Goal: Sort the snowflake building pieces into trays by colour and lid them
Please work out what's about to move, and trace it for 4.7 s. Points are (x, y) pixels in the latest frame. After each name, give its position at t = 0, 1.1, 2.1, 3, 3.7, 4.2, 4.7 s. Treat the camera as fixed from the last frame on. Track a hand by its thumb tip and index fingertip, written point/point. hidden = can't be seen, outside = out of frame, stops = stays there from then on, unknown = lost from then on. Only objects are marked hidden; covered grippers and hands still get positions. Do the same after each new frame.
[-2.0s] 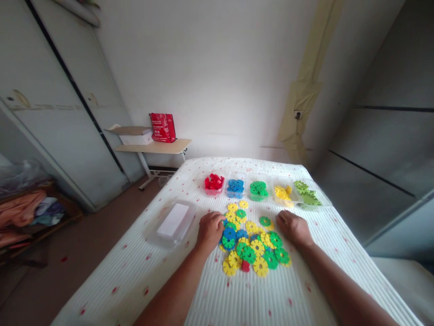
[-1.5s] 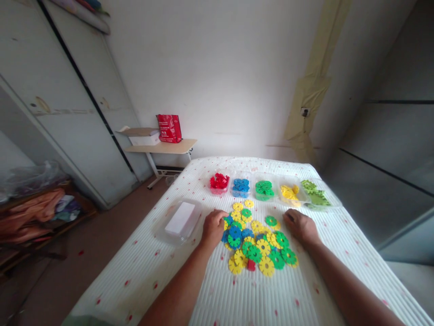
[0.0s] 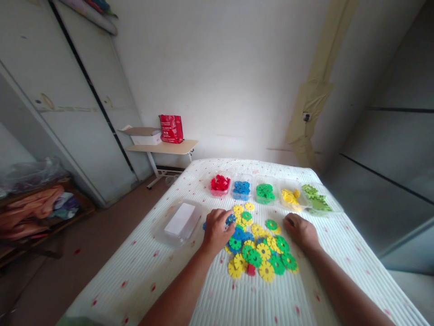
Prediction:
blue snowflake piece: (230, 220) (237, 232) hidden hidden (242, 222) (232, 206) (240, 185)
left hand: (232, 224)/(234, 214) (240, 240)/(240, 229) (252, 248)/(253, 236) (249, 251)/(251, 238) (244, 232)/(247, 221) (232, 205)/(234, 201) (244, 186)/(243, 179)

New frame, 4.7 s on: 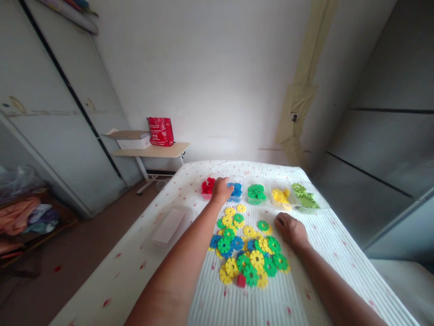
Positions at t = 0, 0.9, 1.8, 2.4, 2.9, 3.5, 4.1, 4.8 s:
small bunch of yellow snowflake pieces: hidden hidden (265, 228) (277, 247) (275, 244) (274, 240) (272, 233) (287, 210)
green snowflake piece: (262, 225) (256, 221) (251, 220) stops
left hand: (235, 188)/(234, 181) (235, 258)/(232, 235) (221, 242)/(222, 231) stops
right hand: (277, 220)/(278, 225) (263, 223)/(261, 224) (266, 233)/(262, 224) (279, 253)/(269, 245) (278, 251)/(268, 239) (275, 246)/(270, 237) (275, 236)/(268, 227) (287, 217)/(285, 220)

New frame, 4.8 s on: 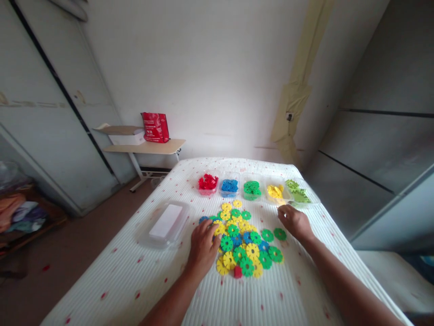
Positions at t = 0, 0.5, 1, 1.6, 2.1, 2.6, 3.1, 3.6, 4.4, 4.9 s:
blue snowflake piece: (203, 220) (203, 220) (203, 220) (203, 220) (203, 220) (203, 220) hidden hidden (248, 234) (252, 238)
left hand: (217, 235)/(219, 226) (228, 221)/(231, 216) (235, 215)/(242, 213) (236, 216)/(238, 211) (235, 218)/(238, 216) (234, 219)/(240, 216) (203, 213)/(212, 207) (204, 227)/(206, 226) (247, 240)/(250, 232) (250, 245)/(249, 240)

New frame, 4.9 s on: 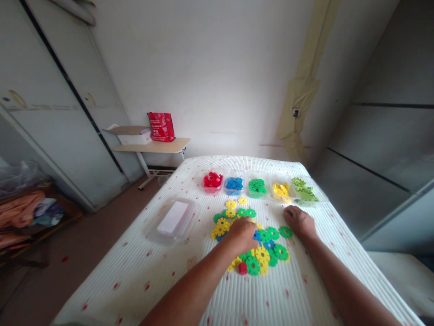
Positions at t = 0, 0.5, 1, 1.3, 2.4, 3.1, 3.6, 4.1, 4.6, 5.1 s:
blue snowflake piece: (257, 235) (249, 229) (237, 197) (238, 183) hidden hidden hidden hidden hidden hidden
green snowflake piece: (285, 232) (285, 232) (285, 232) (285, 232) (280, 229) (268, 228) (260, 186) hidden hidden hidden
green snowflake piece: (273, 234) (273, 234) (273, 234) (273, 234) (273, 234) (268, 230) (260, 188) hidden hidden hidden
yellow snowflake piece: (242, 201) (242, 201) (242, 201) (242, 201) (242, 201) (242, 201) (242, 201) (242, 201) (240, 204) (230, 203)
left hand: (255, 242)/(254, 237) (247, 236)/(254, 227) (237, 200)/(241, 192) (238, 186)/(241, 183) (206, 236)/(217, 228) stops
right hand: (287, 213)/(285, 215) (286, 213)/(285, 215) (286, 213)/(285, 215) (287, 213)/(286, 215) (281, 233)/(276, 226) (268, 233)/(268, 226) (260, 190)/(260, 185) (248, 199)/(246, 199) (240, 204)/(242, 200) (229, 206)/(229, 199)

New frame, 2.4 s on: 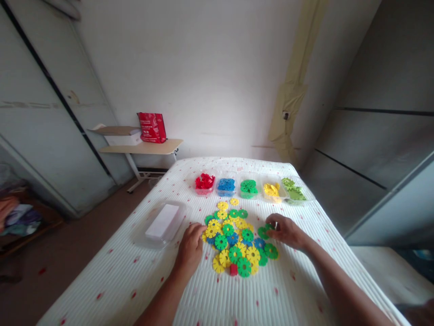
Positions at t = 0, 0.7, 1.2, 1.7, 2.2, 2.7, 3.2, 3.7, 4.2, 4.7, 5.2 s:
green snowflake piece: (270, 228) (259, 228) (251, 187) hidden hidden hidden hidden hidden hidden hidden hidden
green snowflake piece: (263, 233) (259, 230) (251, 189) hidden hidden hidden hidden hidden hidden hidden hidden
yellow snowflake piece: (234, 202) (234, 202) (234, 202) (234, 202) (232, 205) (221, 205) (224, 205) (231, 201) (239, 198) (269, 188) hidden
yellow snowflake piece: (222, 206) (222, 206) (222, 206) (222, 206) (222, 206) (221, 206) (224, 207) (231, 203) (239, 199) (269, 189) hidden
right hand: (271, 232)/(266, 226) (259, 233)/(259, 226) (252, 191)/(251, 186) (240, 199)/(238, 200) (232, 205)/(234, 202) (221, 207)/(221, 201) (226, 206)/(227, 200) (219, 208)/(223, 203) (238, 200)/(240, 194) (268, 188)/(268, 184) (272, 222)/(270, 225)

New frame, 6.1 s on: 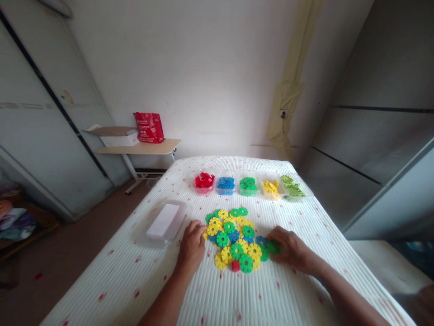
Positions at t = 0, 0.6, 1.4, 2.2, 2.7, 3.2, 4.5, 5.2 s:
green snowflake piece: (273, 246) (253, 228) (252, 182) hidden hidden hidden hidden hidden
left hand: (198, 236)/(207, 230) (198, 235)/(208, 230) (198, 235)/(207, 229) (216, 235)/(213, 222) (218, 229)/(213, 227) (218, 229)/(213, 224) (231, 233)/(231, 225) (230, 238)/(236, 235)
right hand: (274, 255)/(269, 245) (253, 236)/(251, 225) (251, 184)/(251, 177) (262, 214)/(262, 218) stops

